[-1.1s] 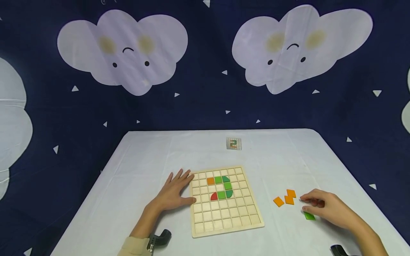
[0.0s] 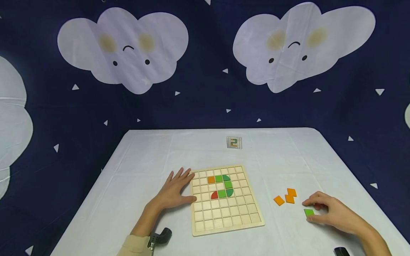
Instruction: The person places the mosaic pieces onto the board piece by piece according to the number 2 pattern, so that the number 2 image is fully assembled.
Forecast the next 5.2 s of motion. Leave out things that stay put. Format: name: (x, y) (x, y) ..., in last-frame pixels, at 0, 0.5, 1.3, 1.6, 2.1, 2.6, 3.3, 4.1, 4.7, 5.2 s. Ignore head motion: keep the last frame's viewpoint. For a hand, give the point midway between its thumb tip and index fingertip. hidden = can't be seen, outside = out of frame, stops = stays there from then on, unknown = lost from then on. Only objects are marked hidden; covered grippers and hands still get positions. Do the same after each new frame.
green square tile: (309, 213) (309, 212) (308, 212) (306, 210) (297, 204) (285, 199) (266, 194) (248, 191) (236, 192) (229, 193)
right hand: (306, 212) (307, 213) (307, 213) (305, 211) (295, 206) (284, 200) (265, 195) (247, 193) (234, 193) (228, 195)

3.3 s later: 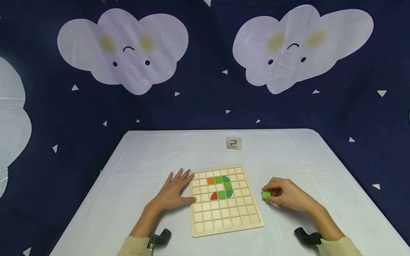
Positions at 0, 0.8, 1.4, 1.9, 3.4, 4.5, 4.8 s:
green square tile: (266, 195) (248, 192) (236, 192) (229, 194) (215, 205) stops
right hand: (265, 196) (246, 194) (234, 193) (227, 196) (213, 207) (238, 197) (247, 196)

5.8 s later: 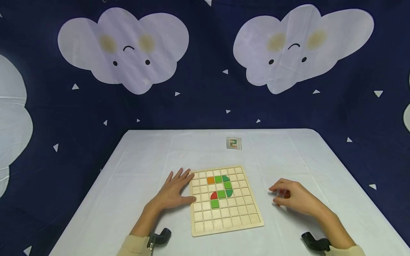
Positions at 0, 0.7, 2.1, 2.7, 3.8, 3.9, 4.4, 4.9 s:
orange square tile: hidden (278, 201) (272, 200) (259, 199) (235, 201) (234, 201) (225, 205) (223, 207)
right hand: (272, 196) (277, 200) (271, 201) (259, 201) (234, 203) (232, 203) (224, 208) (221, 210)

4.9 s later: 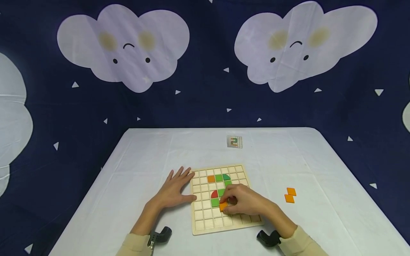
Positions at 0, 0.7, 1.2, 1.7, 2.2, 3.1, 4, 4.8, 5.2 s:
orange square tile: (224, 206) (217, 211) stops
right hand: (222, 209) (215, 214) (214, 214) (216, 214) (228, 206) (260, 196) (283, 197) (289, 200) (289, 201)

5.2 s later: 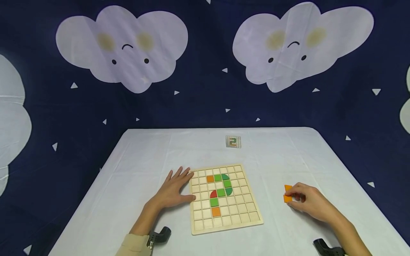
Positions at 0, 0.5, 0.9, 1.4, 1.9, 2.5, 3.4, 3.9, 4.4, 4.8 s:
orange square tile: (288, 198) (284, 199) (277, 197) (268, 197) (258, 197) (251, 199) (239, 200) (234, 203) (229, 206) (228, 208)
right hand: (287, 200) (284, 200) (277, 198) (268, 198) (258, 199) (249, 200) (238, 202) (232, 206) (227, 209) unknown

